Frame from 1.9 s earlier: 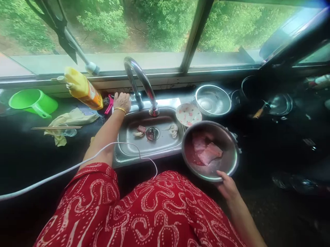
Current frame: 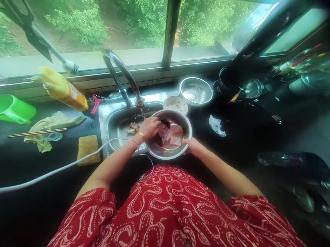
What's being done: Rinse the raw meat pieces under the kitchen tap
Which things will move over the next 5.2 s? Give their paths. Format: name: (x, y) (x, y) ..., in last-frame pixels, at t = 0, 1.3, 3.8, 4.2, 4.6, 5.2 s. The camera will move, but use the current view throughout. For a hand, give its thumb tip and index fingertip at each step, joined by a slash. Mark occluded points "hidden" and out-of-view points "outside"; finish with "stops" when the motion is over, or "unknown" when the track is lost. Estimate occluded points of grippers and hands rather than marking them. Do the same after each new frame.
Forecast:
large steel basin: (168, 134) (165, 127) hidden (150, 88) stops
large raw meat piece: (175, 135) (161, 132) (148, 126) stops
left hand: (157, 129)/(159, 123) (150, 125)/(149, 119) (147, 122)/(145, 116) (148, 121)/(147, 115) (148, 121)/(148, 116) (146, 119)/(145, 117)
right hand: (180, 142)/(178, 137) (178, 134)/(179, 128) unknown

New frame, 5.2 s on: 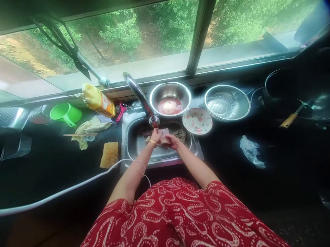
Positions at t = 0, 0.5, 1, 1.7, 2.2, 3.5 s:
left hand: (163, 132)/(162, 129) (163, 134)/(164, 130) (160, 125)/(166, 128) (166, 130)/(166, 132) unknown
right hand: (165, 136)/(162, 136) (166, 137)/(163, 134) (161, 138)/(158, 130) (167, 132)/(166, 132) (163, 138)/(164, 134) (170, 132)/(169, 132)

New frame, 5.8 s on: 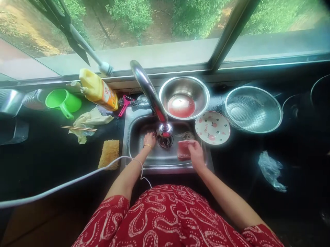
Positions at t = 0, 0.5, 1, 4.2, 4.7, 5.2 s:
large raw meat piece: (185, 149) (213, 127) stops
right hand: (188, 142)/(189, 142) (220, 122)/(223, 119) (169, 143)/(167, 135) (171, 130)/(170, 130) (171, 134)/(168, 136) (169, 140)/(169, 138)

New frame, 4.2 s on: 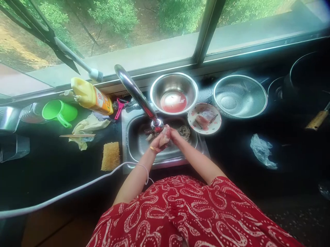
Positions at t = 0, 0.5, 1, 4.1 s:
small raw meat piece: (166, 139) (168, 136) (165, 140) (208, 120)
left hand: (163, 133)/(169, 134) (171, 134)/(166, 129) unknown
right hand: (166, 127)/(165, 127) (166, 131)/(165, 133) (165, 136)/(165, 134) (169, 138)/(168, 135)

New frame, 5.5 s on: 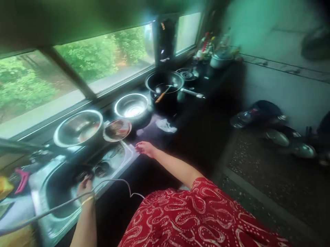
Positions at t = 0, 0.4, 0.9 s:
left hand: (92, 179)/(92, 179) (183, 137)/(180, 138) (200, 116)/(198, 119)
right hand: (137, 146)/(136, 146) (205, 116)/(204, 116) (208, 98)/(203, 99)

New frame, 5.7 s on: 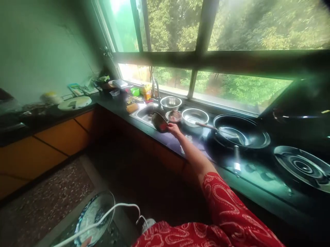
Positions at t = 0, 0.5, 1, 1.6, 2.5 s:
blue and white patterned dish: (95, 220) (116, 135) (149, 112) (153, 113) (149, 109)
small steel bowl: (160, 122) (176, 135) (179, 133) stops
left hand: (92, 230)/(92, 226) (110, 140)/(109, 139) (143, 113)/(145, 113) (153, 116)/(157, 117) (141, 109)/(145, 106)
right hand: (165, 127)/(164, 127) (176, 141)/(174, 141) (156, 115)/(158, 116) (156, 111)/(158, 113) unknown

